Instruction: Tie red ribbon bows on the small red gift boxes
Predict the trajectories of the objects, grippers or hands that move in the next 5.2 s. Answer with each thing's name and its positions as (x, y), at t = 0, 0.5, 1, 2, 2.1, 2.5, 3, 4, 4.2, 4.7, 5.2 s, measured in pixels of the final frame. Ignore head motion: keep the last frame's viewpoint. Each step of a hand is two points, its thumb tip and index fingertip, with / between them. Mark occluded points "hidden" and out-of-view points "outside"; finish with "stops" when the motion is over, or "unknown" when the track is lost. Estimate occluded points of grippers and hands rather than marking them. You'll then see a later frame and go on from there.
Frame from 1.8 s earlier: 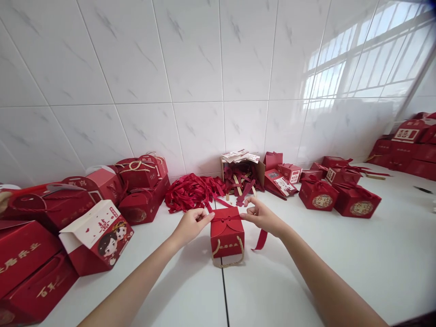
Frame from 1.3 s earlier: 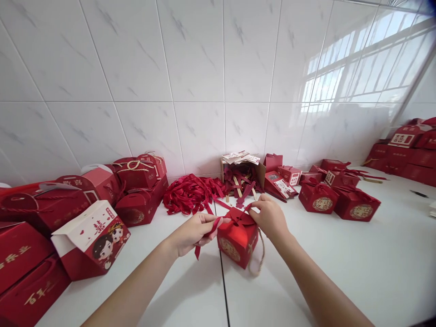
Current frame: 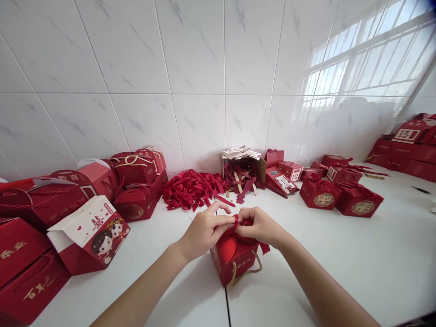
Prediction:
red gift box with gold rope handle: (234, 255) (232, 258) (233, 255) (230, 248) (231, 246) (229, 244) (251, 213) hidden hidden hidden hidden
red satin ribbon: (236, 221) (236, 224) (232, 231) (230, 227) (230, 226) (229, 222) (253, 196) hidden hidden hidden hidden
red satin ribbon: (224, 200) (224, 200) (224, 200) (224, 200) (224, 200) (224, 200) (224, 200) (220, 200) (221, 202) (218, 212) (213, 226)
left hand: (226, 221)/(237, 226) (231, 228)/(239, 233) (221, 230)/(220, 239) (218, 222)/(205, 234) (218, 220)/(205, 231) (215, 215)/(213, 221) (197, 209)/(197, 209) (199, 221)/(201, 207) (194, 220)/(195, 205) (208, 228)/(211, 210) (206, 224)/(213, 217)
right hand: (241, 231)/(240, 233) (239, 237)/(240, 237) (246, 230)/(247, 234) (244, 219)/(253, 233) (245, 219)/(254, 233) (245, 247)/(238, 204) (262, 217)/(262, 186) (220, 205)/(223, 201) (224, 207)/(227, 205) (219, 239)/(214, 238) (248, 180)/(240, 178)

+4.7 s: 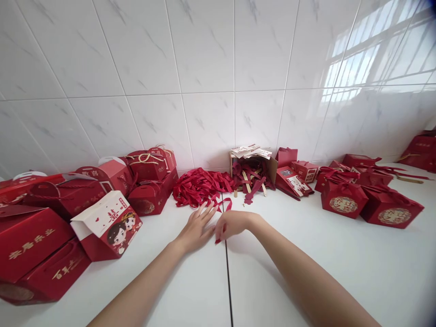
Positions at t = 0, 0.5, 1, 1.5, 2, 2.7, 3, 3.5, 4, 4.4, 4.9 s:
red satin ribbon: (225, 211) (219, 225) stops
dark red leather strap: hidden (249, 193) (251, 192) (222, 203) (224, 228) (215, 226) (221, 237) (212, 232) (228, 217) (226, 219) (234, 216)
red and white cartoon couple gift box: (108, 226) (108, 226) (108, 226) (108, 226) (108, 226) (108, 226) (108, 226) (127, 202) (213, 192) (216, 201) (220, 205)
left hand: (214, 226)/(218, 208) (213, 222)/(220, 216) (212, 223)/(219, 215) (201, 183)/(205, 179) (224, 228)/(226, 226) (215, 196)/(217, 213) (157, 171)/(152, 177) (123, 185)/(110, 177) (201, 181)/(186, 158) (200, 178)/(205, 180) (206, 186)/(215, 186)
right hand: (225, 239)/(220, 237) (257, 180)/(249, 177) (250, 179)/(252, 179) (239, 173)/(231, 180) (228, 236)/(222, 240) (232, 211)/(213, 218) (232, 219)/(213, 228) (223, 216)/(212, 231) (224, 193)/(220, 194) (224, 192)/(218, 192) (223, 193)/(217, 191)

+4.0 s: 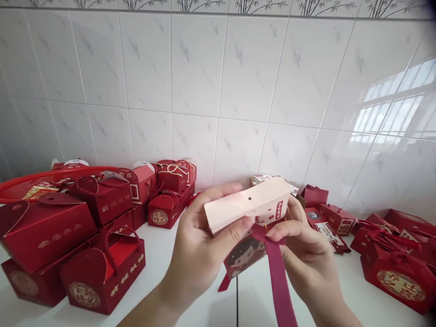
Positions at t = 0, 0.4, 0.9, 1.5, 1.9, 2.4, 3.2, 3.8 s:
dark red leather strap: (278, 277) (274, 278) (287, 279) (275, 280) (255, 197) (234, 234) (246, 249) (255, 282)
red and white cartoon couple gift box: (247, 227) (249, 239) (253, 247) (255, 255) (259, 262) (257, 262) (286, 254) (288, 241)
left hand: (250, 220)/(237, 189) (249, 216)/(254, 219) (255, 228)/(264, 230) (264, 246)/(271, 242) (239, 211)/(232, 208) (232, 217)/(248, 213) (253, 244)/(274, 240) (255, 269)/(271, 272)
right hand: (270, 239)/(269, 242) (269, 238)/(266, 237) (268, 239)/(265, 236) (273, 237)/(274, 229) (258, 226)/(268, 226) (256, 253)/(267, 255) (274, 247)/(283, 252) (279, 264)/(294, 276)

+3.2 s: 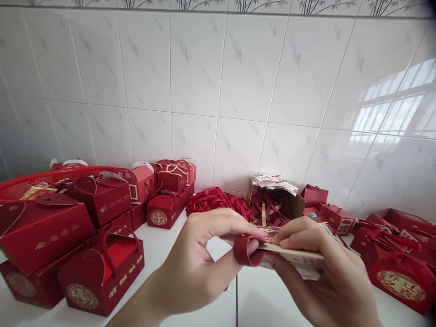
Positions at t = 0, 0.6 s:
dark red leather strap: (245, 251) (255, 285)
red and white cartoon couple gift box: (286, 256) (288, 243)
left hand: (253, 246)/(274, 242) (254, 271)/(271, 275)
right hand: (274, 249)/(283, 254) (279, 266)/(294, 280)

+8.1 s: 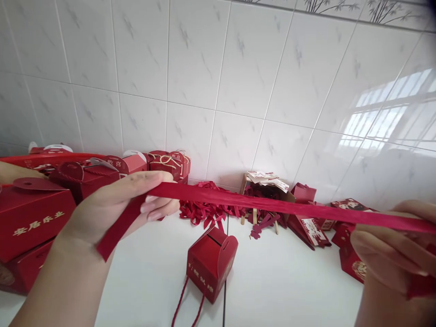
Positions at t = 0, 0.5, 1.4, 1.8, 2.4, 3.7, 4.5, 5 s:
red satin ribbon: (279, 206) (290, 172) hidden hidden (274, 272) (268, 267) (248, 251) (249, 252)
red gift box with red cord handle: (212, 263) (212, 263) (212, 263) (215, 262) (215, 265) (223, 271) (225, 269) (224, 266)
left hand: (165, 185)/(146, 204) (131, 162)/(105, 175) (191, 171)/(195, 158) (219, 232)/(208, 207) (221, 243)/(218, 222) (232, 252)/(232, 229) (235, 216)/(236, 211) (220, 235)/(210, 247)

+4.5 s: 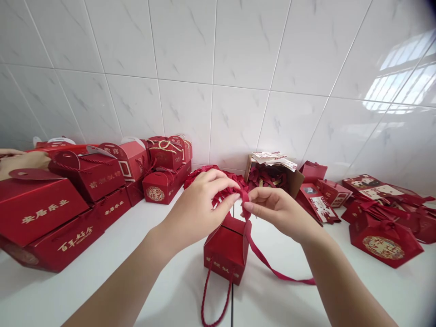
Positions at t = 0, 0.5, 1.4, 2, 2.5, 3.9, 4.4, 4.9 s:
red satin ribbon: (251, 232) (252, 232) (254, 233) (254, 233) (205, 200) (256, 254) (251, 232) (271, 240)
red gift box with red cord handle: (227, 250) (228, 245) (238, 253) (238, 252) (232, 249) stops
left hand: (236, 196)/(237, 191) (222, 216)/(213, 228) (226, 222)/(223, 221) (230, 213)/(228, 213) (173, 169)/(171, 169) (205, 259)/(192, 273) (197, 230)/(203, 221) (214, 184)/(223, 181)

